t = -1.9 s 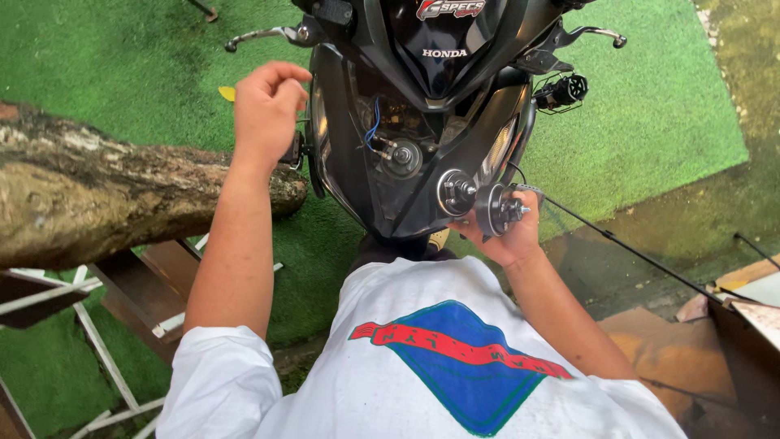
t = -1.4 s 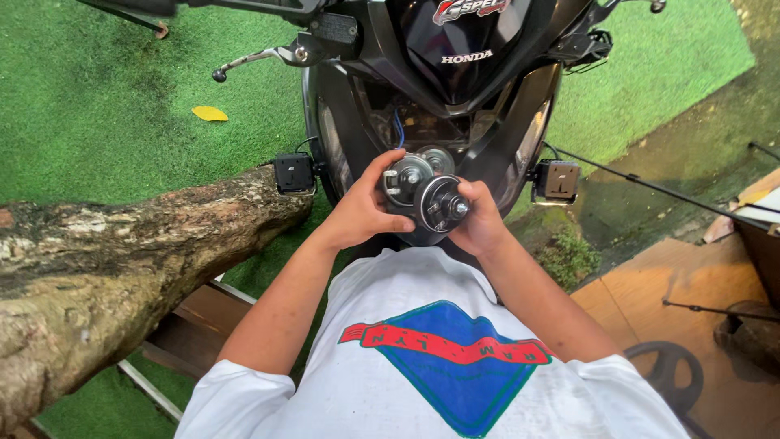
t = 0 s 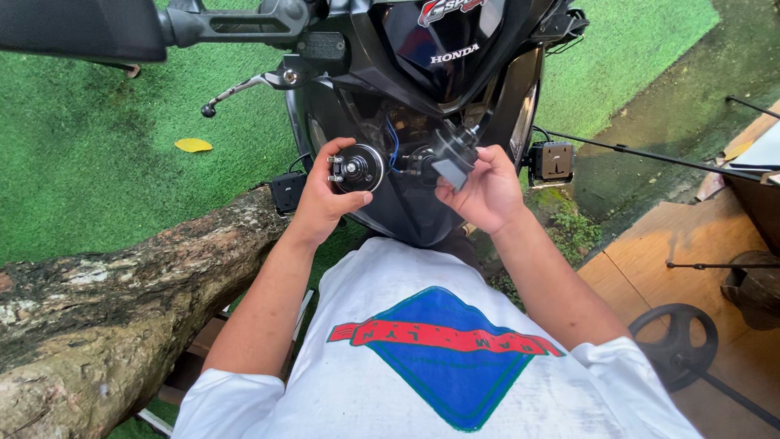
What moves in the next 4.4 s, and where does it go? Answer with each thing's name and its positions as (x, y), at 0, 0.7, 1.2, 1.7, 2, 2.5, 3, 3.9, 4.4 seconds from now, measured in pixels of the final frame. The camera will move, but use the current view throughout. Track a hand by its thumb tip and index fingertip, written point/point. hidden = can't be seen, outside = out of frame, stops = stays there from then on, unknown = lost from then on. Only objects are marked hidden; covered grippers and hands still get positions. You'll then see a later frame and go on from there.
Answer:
black snail horn with chrome back and blue label: (357, 169) (427, 163) (450, 155) (463, 173) (467, 176) (481, 186) (486, 191) (500, 210) (483, 208)
black snail horn with chrome back and red label: (453, 152) (510, 182) (539, 185) (540, 174) (558, 167) (561, 173) (555, 173) (558, 186) (552, 179)
left hand: (369, 199)/(353, 142) (434, 196)/(419, 132) (470, 181)/(439, 128) (454, 186)/(467, 155) (437, 181)/(487, 167) (439, 190)/(505, 181) (445, 195)/(514, 186) (520, 244)/(490, 179) (517, 232)/(472, 177)
right hand: (480, 149)/(451, 149) (541, 178)/(497, 151) (571, 172)/(525, 156) (551, 146)/(521, 158) (600, 119)/(536, 159) (568, 133)/(532, 175) (561, 134)/(527, 179) (560, 224)/(531, 171) (536, 212)/(545, 156)

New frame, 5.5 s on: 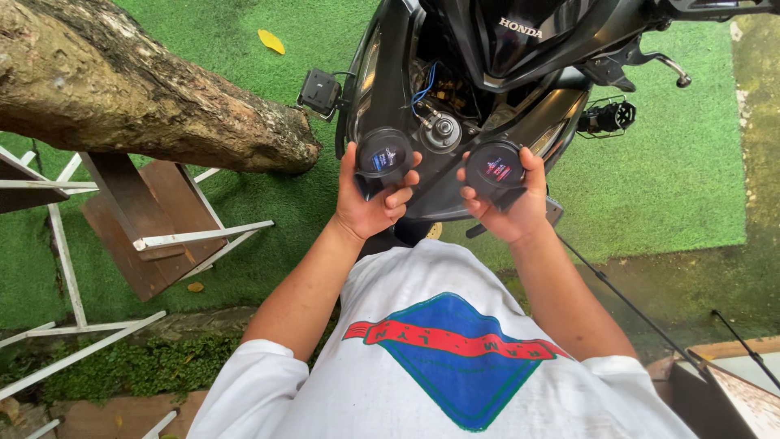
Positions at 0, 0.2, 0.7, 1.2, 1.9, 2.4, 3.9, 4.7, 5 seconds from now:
black snail horn with chrome back and blue label: (384, 159) (383, 160) (399, 177) (388, 179) (138, 267) (6, 394) outside hidden hidden
black snail horn with chrome back and red label: (495, 171) (487, 176) (490, 186) (480, 189) (202, 233) (7, 324) outside hidden hidden
left hand: (344, 145)/(418, 157) (344, 145)/(415, 161) (384, 190)/(413, 156) (402, 206)/(389, 159) (168, 270)/(146, 244) (34, 373)/(25, 382) (91, 312)/(101, 308) (304, 179)/(308, 172) (423, 107)/(430, 103)
right hand: (529, 148)/(471, 155) (517, 154)/(463, 165) (510, 188)/(481, 162) (458, 209)/(487, 165) (207, 254)/(205, 208) (32, 334)/(2, 309) (75, 261)/(81, 247) (374, 276)/(393, 270) (411, 187)/(454, 172)

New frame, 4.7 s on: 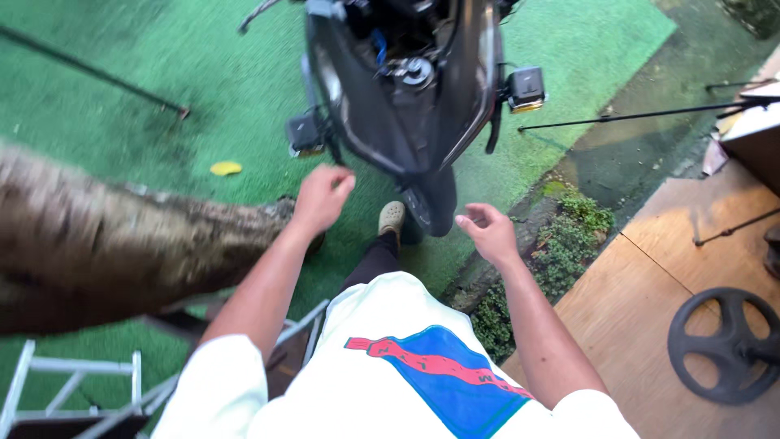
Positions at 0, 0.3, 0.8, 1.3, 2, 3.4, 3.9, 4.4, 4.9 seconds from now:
plain black snail horn with grey metal back: (417, 73) (417, 73) (416, 74) (412, 69) (412, 66) (425, 56) (414, 75) (405, 88) (439, 99)
left hand: (349, 183)/(348, 178) (394, 58)/(397, 52) (399, 62)/(396, 59) (394, 53)/(393, 47) (392, 52)/(390, 45) (384, 26)/(385, 9) (383, 103)/(388, 105) (382, 100)/(389, 104) (358, 84)/(372, 90)
right hand: (457, 217)/(466, 205) (430, 121)/(450, 88) (406, 94)/(415, 57) (401, 83)/(405, 47) (403, 79)/(401, 49) (415, 71)/(415, 43) (401, 86)/(407, 57) (395, 95)/(401, 70) (423, 109)/(432, 84)

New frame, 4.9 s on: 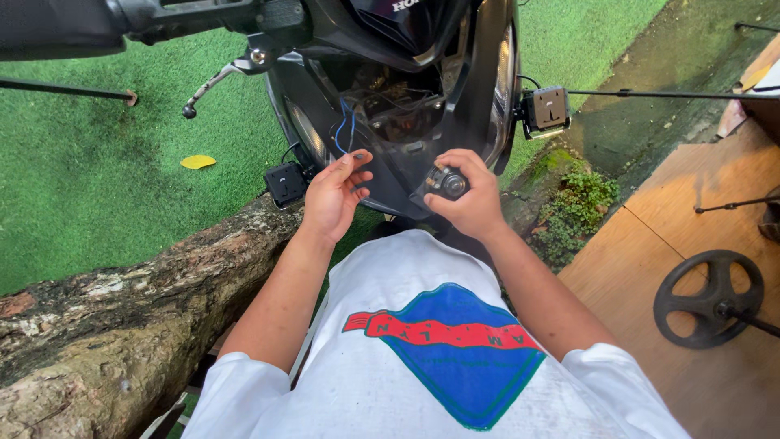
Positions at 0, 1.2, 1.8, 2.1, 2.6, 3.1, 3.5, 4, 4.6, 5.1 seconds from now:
plain black snail horn with grey metal back: (450, 184) outside outside outside outside outside outside outside outside outside
left hand: (348, 156)/(365, 154) outside outside outside outside outside outside outside outside outside
right hand: (430, 197)/(441, 166) outside outside outside outside outside outside outside outside outside

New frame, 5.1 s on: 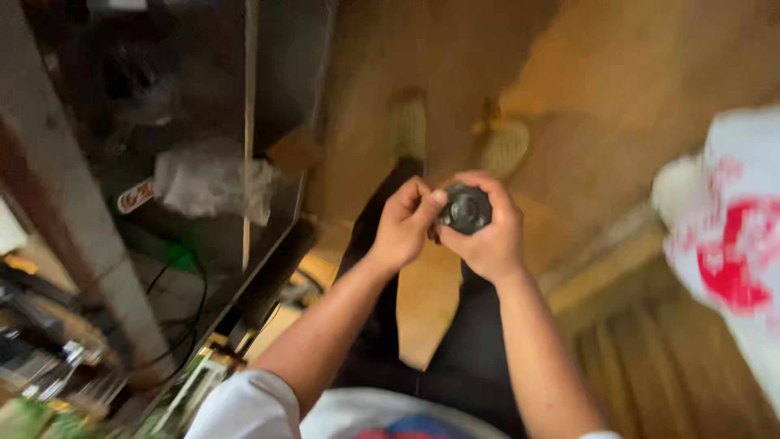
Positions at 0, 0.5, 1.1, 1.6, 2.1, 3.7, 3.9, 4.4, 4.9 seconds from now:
plain black snail horn with grey metal back: (464, 209) (445, 149) (490, 172) (475, 187) (500, 219) (410, 185) (407, 193) (389, 202) (343, 222)
left hand: (441, 192)/(432, 207) (428, 150)/(435, 151) (459, 167)/(472, 173) (450, 173)/(447, 175) (472, 194)/(467, 204) (110, 40)/(116, 39) (127, 74)/(128, 75) (124, 116)/(121, 114) (198, 103)/(187, 85)
right hand: (440, 222)/(464, 182) (420, 163)/(422, 137) (489, 182)/(499, 141) (459, 205)/(470, 161) (472, 229)/(503, 192) (406, 201)/(396, 169) (403, 209)/(393, 177) (387, 217)/(375, 189) (342, 236)/(331, 194)

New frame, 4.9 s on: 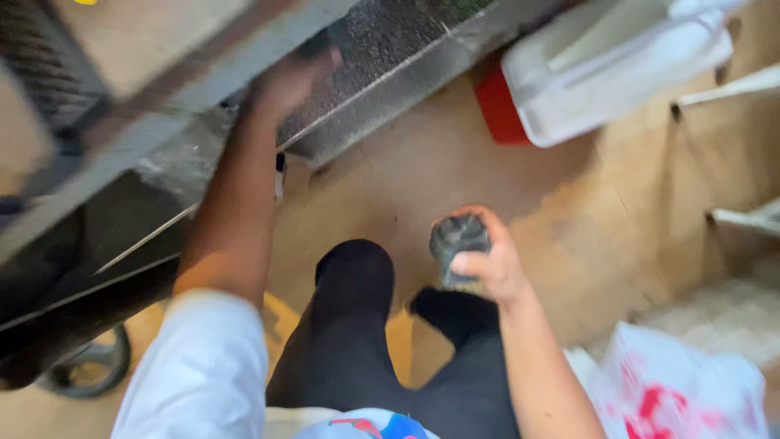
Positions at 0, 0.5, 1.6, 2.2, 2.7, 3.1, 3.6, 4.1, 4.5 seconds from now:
plain black snail horn with grey metal back: (459, 248) outside hidden outside outside outside outside outside outside
left hand: (323, 62)/(308, 42) outside unknown

